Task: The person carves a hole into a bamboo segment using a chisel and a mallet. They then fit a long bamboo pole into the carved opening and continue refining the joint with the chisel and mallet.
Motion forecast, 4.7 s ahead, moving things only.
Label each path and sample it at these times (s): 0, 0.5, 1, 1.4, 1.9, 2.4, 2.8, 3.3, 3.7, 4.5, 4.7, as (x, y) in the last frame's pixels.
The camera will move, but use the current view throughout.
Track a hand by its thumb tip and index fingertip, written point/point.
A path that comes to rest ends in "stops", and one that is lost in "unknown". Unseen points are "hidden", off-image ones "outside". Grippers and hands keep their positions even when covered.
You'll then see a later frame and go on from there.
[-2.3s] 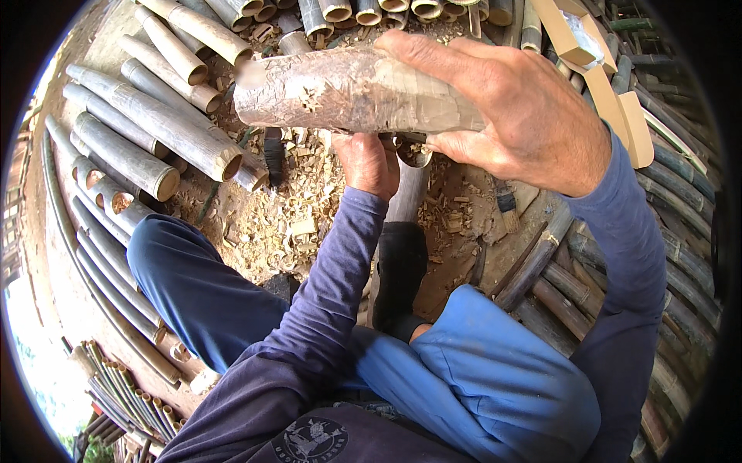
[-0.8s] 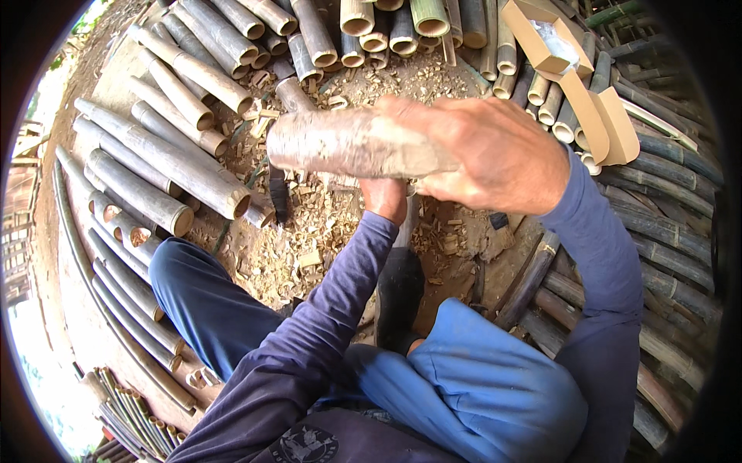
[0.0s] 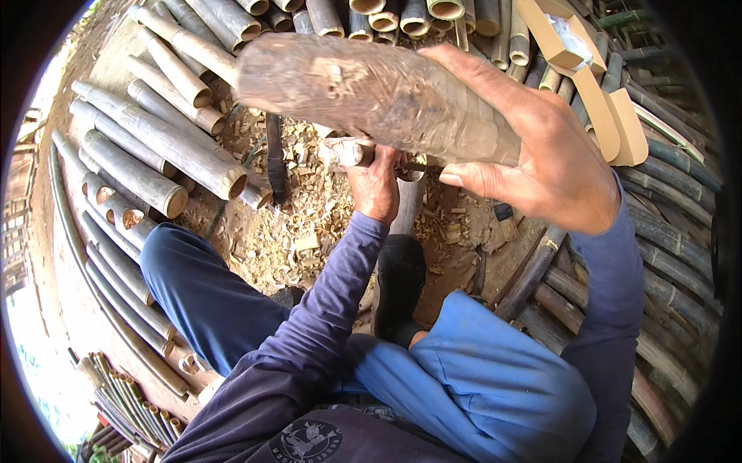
thick wooden mallet club: (377, 98) (375, 140) (422, 115) (443, 117) (422, 109) (398, 119) (419, 104) (385, 122) (389, 116) (442, 137) (501, 135)
wooden-handled chisel: (369, 154) (375, 162) (381, 171) (378, 172) (376, 170) (372, 161) (355, 135) hidden hidden hidden (462, 169)
left hand: (398, 151)/(390, 144) (411, 158)/(411, 139) (407, 159)/(406, 154) (400, 150)/(404, 154) (394, 146)/(401, 155) (398, 161)/(394, 143) (358, 111)/(361, 121) (415, 146)/(408, 122) (429, 155)/(428, 138) (478, 161)/(467, 137) (503, 175)/(496, 162)
right hand: (466, 169)/(436, 60) (468, 180)/(418, 95) (480, 190)/(481, 97) (483, 191)/(503, 106) (480, 190)/(487, 92) (482, 183)/(452, 86) (497, 179)/(476, 76) (478, 183)/(440, 83) (482, 200)/(457, 83) (492, 210)/(507, 113) (520, 214)/(545, 128)

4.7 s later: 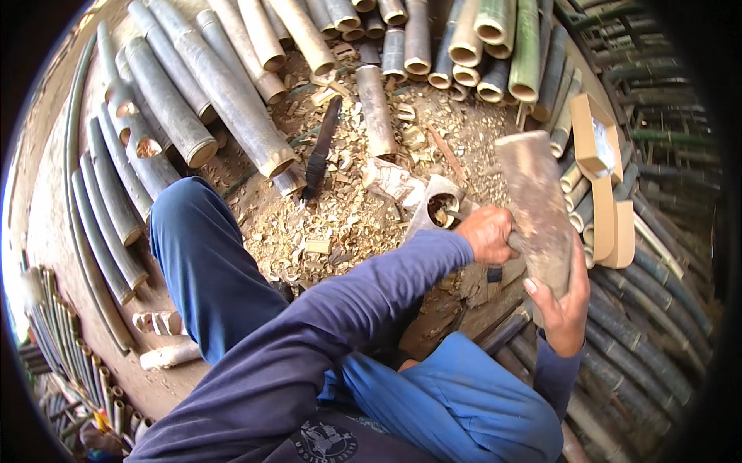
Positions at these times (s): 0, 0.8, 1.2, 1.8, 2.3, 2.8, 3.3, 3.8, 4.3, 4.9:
thick wooden mallet club: (537, 220) (535, 258) (518, 311) (561, 307) (501, 260) (563, 294) (546, 227) (536, 233) (499, 318) (519, 305)
wooden-handled chisel: (481, 229) (461, 259) (454, 257) (463, 242) (457, 244) (483, 204) (478, 212) (458, 234) (447, 253) (451, 252)
left hand: (514, 245)/(510, 233) (478, 290)/(489, 272) (468, 285)/(471, 269) (477, 265)/(478, 254) (479, 263)/(481, 249) (505, 232)/(495, 231) (487, 240)/(490, 233) (473, 261)/(478, 254) (452, 280)/(464, 267) (457, 283)/(468, 269)
right hand: (532, 284)/(569, 225) (517, 300)/(548, 271) (503, 333)/(514, 318) (510, 327)/(532, 306) (476, 309)/(512, 285) (540, 310)/(546, 298) (523, 273)/(554, 251) (518, 286)/(549, 256) (481, 339)/(494, 326) (498, 332)/(510, 314)

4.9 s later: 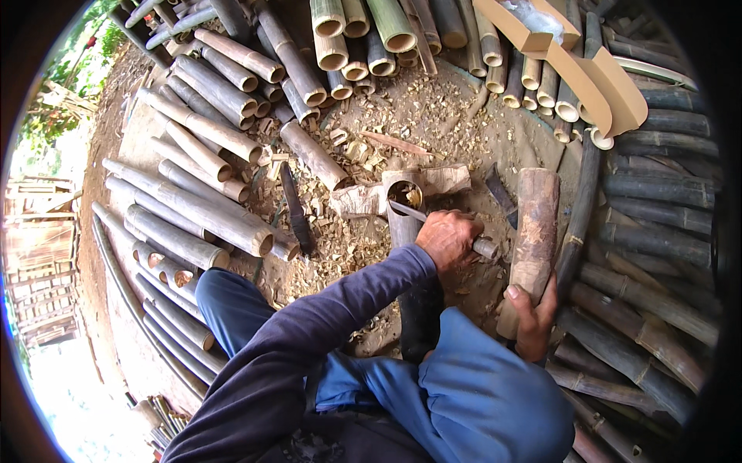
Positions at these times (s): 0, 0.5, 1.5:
thick wooden mallet club: (532, 245) (525, 229) (475, 262)
wooden-handled chisel: (445, 228) (443, 210) (367, 243)
left hand: (468, 254)/(471, 235) (466, 229)/(473, 208) (378, 232)/(358, 237)
right hand: (516, 288)/(532, 259) (503, 279)/(541, 243) (470, 281)/(492, 261)

